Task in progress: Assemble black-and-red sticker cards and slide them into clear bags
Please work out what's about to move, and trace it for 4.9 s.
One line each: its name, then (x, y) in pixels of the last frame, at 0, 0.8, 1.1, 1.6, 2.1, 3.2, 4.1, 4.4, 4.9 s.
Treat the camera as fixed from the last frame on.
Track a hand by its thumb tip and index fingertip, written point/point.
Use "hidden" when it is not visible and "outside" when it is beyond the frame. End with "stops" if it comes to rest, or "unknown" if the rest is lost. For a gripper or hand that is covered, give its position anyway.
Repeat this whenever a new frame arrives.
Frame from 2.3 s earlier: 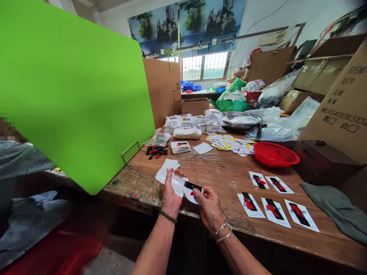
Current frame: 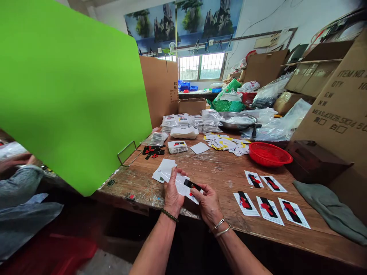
white card with black and red stickers: (192, 190) (190, 188) (186, 187) (184, 187) (183, 184) (182, 184) (195, 190) (191, 188) (185, 192)
clear bag with white backing: (180, 184) (180, 182) (181, 184) (180, 185) (183, 184) (181, 184) (195, 190) (191, 188) (186, 192)
left hand: (176, 168)/(178, 170) (183, 170)/(183, 171) (180, 170)/(181, 172) (179, 171)/(181, 173) (184, 173)/(186, 174) (180, 172)/(182, 173) (187, 179)/(187, 178) (186, 184)/(183, 182) (189, 192)/(184, 186)
right hand: (191, 188)/(196, 186) (188, 186)/(193, 187) (190, 187)/(195, 187) (189, 186)/(195, 186) (189, 185)/(194, 189) (192, 186)/(195, 187) (195, 189)/(194, 186) (200, 185)/(197, 186) (192, 184)/(193, 188)

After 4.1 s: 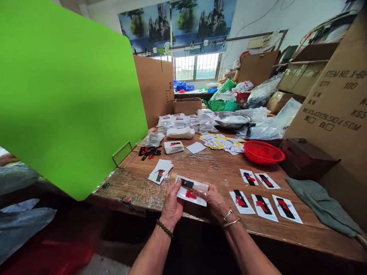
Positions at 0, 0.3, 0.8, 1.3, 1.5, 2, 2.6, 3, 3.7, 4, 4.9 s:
white card with black and red stickers: (192, 191) (187, 189) (181, 193) (171, 194) (160, 175) (162, 173) (162, 169) stops
clear bag with white backing: (192, 191) (187, 189) (182, 193) (171, 192) (161, 174) (162, 172) (163, 168) stops
clear bag with white backing: (196, 147) (196, 147) (196, 147) (196, 147) (196, 147) (193, 150) (193, 156) (191, 170) (200, 177) (201, 178) (193, 184)
left hand: (183, 180)/(183, 180) (182, 185)/(179, 183) (185, 193)/(181, 188) (171, 176)/(169, 184) (159, 162)/(160, 167) (160, 161)/(160, 161) (192, 185)/(193, 187) (190, 172)/(183, 165) (204, 189)/(199, 189) (196, 186)/(197, 187) (199, 182)/(198, 179)
right hand: (191, 190)/(190, 187) (196, 186)/(194, 187) (188, 186)/(189, 189) (178, 180)/(185, 185) (190, 162)/(188, 161) (197, 155)/(193, 156) (200, 154)/(199, 153) (193, 173)/(193, 168) (196, 190)/(202, 194) (196, 189)/(198, 192) (196, 184)/(193, 186)

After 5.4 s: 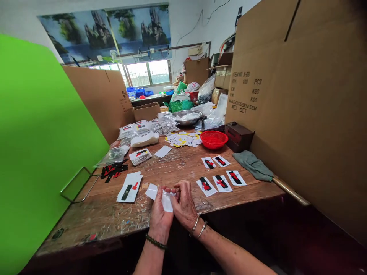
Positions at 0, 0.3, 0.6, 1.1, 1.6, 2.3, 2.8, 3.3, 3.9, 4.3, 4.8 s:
white card with black and red stickers: (206, 186) (206, 186) (206, 186) (207, 185) (204, 182) (181, 206) (180, 202) (181, 201) (175, 198) (172, 194) (174, 192)
clear bag with white backing: (161, 198) (181, 196) (194, 191) (196, 192) (194, 192) (165, 191) (168, 191) (171, 193) (165, 193) (170, 192) (174, 190)
left hand: (163, 188)/(164, 188) (180, 186)/(182, 187) (194, 180)/(196, 182) (194, 179)/(197, 182) (192, 180)/(196, 183) (160, 179)/(167, 181) (170, 183)/(174, 181) (175, 187)/(175, 183) (170, 186)/(172, 183) (174, 188)/(174, 183) (172, 189)/(174, 185)
right hand: (175, 196)/(174, 189) (207, 175)/(204, 175) (208, 176)/(205, 177) (205, 176)/(203, 176) (203, 181)/(201, 178) (175, 202)/(180, 197) (176, 200)/(181, 182) (176, 198)/(182, 185) (176, 194)/(178, 192) (176, 191)/(185, 193) (181, 189)/(183, 192)

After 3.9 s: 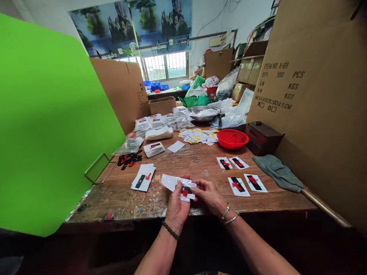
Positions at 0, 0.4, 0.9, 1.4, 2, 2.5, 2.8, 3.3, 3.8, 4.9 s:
white card with black and red stickers: (187, 192) (185, 187) (187, 186) (188, 190) (164, 189) (156, 195) (143, 182) stops
clear bag with white backing: (177, 186) (182, 186) (187, 184) (188, 189) (166, 187) (156, 193) (144, 181) stops
clear bag with white backing: (176, 146) (176, 146) (176, 146) (176, 146) (176, 146) (176, 146) (172, 147) (172, 171) (179, 175) (189, 182)
left hand: (182, 180)/(184, 177) (186, 182)/(187, 177) (185, 182)/(187, 179) (185, 187)/(185, 186) (165, 185)/(162, 186) (154, 175)/(152, 182) (140, 170)/(141, 172) (168, 172)/(165, 164) (182, 177)/(178, 180) (188, 188)/(186, 189)
right hand: (188, 188)/(190, 186) (189, 185)/(197, 188) (194, 184)/(195, 187) (191, 184)/(198, 185) (181, 172)/(182, 174) (158, 178)/(163, 180) (170, 154)/(171, 151) (176, 160)/(180, 167) (185, 187)/(182, 191) (184, 190)/(188, 193)

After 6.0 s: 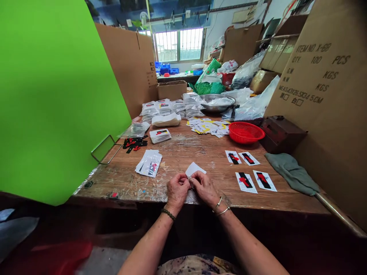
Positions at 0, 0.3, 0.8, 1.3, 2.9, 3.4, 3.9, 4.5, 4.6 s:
clear bag with white backing: (195, 171) (197, 173) (204, 165) (182, 176) (178, 174) (177, 175) (177, 175) (175, 178) (176, 178)
left hand: (188, 181)/(189, 179) (186, 181)/(189, 179) (197, 178)/(192, 176) (180, 165)/(182, 162) (177, 168)/(180, 166) (177, 168)/(180, 167) (177, 169)/(179, 167) stops
right hand: (190, 178)/(191, 182) (195, 181)/(193, 183) (205, 166)/(206, 167) (191, 175)/(192, 178) unknown

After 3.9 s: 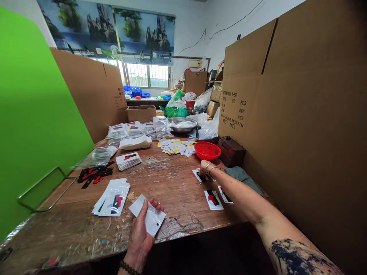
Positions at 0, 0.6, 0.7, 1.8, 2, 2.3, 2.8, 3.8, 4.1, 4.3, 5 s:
white card with black and red stickers: (200, 175) (199, 177) (200, 177) (145, 248) (146, 241) (145, 239) (147, 235) (139, 227) (136, 224) (135, 223) (140, 222)
clear bag with white backing: (147, 214) (146, 217) (146, 217) (131, 226) (133, 228) (129, 225) (126, 219) (126, 220) (130, 219) (131, 218) (140, 221)
left hand: (149, 203)/(151, 201) (148, 205)/(149, 204) (148, 205)/(149, 204) (119, 209)/(127, 208) (124, 210)/(131, 207) (126, 213)/(132, 207) (137, 212)/(133, 205) (134, 205)/(136, 208) (136, 207)/(141, 207) (136, 207)/(143, 205) (134, 209)/(141, 205)
right hand: (195, 165)/(198, 163) (195, 173)/(197, 171) (196, 175)/(197, 171) (142, 242)/(147, 223) (144, 235)/(148, 217) (144, 232)/(151, 211) (145, 227)/(153, 212) (142, 228)/(151, 209) (143, 226)/(153, 208) (141, 223)/(154, 208) (147, 220)/(151, 219)

